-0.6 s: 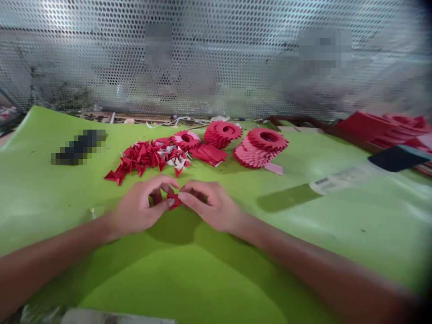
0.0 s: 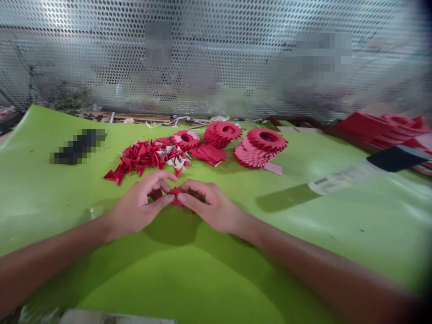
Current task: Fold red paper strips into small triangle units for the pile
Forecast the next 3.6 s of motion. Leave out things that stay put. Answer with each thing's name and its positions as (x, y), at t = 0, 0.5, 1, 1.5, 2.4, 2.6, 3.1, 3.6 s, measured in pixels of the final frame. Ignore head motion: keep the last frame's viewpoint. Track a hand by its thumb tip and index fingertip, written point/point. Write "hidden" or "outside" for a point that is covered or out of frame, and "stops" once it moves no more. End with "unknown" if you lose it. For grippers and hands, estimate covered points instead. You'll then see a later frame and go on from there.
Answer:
left hand: (178, 195)/(178, 184) (175, 197)/(175, 200) (173, 189)/(171, 193) (177, 194)/(169, 210) (175, 190)/(174, 206) (172, 191)/(172, 206) (174, 194)/(170, 210) (176, 199)/(169, 217)
right hand: (176, 195)/(181, 207) (178, 191)/(181, 205) (177, 196)/(182, 205) (177, 197)/(183, 208) (178, 199)/(176, 199) (177, 193)/(179, 193) (179, 193)/(176, 187) (175, 196)/(176, 197)

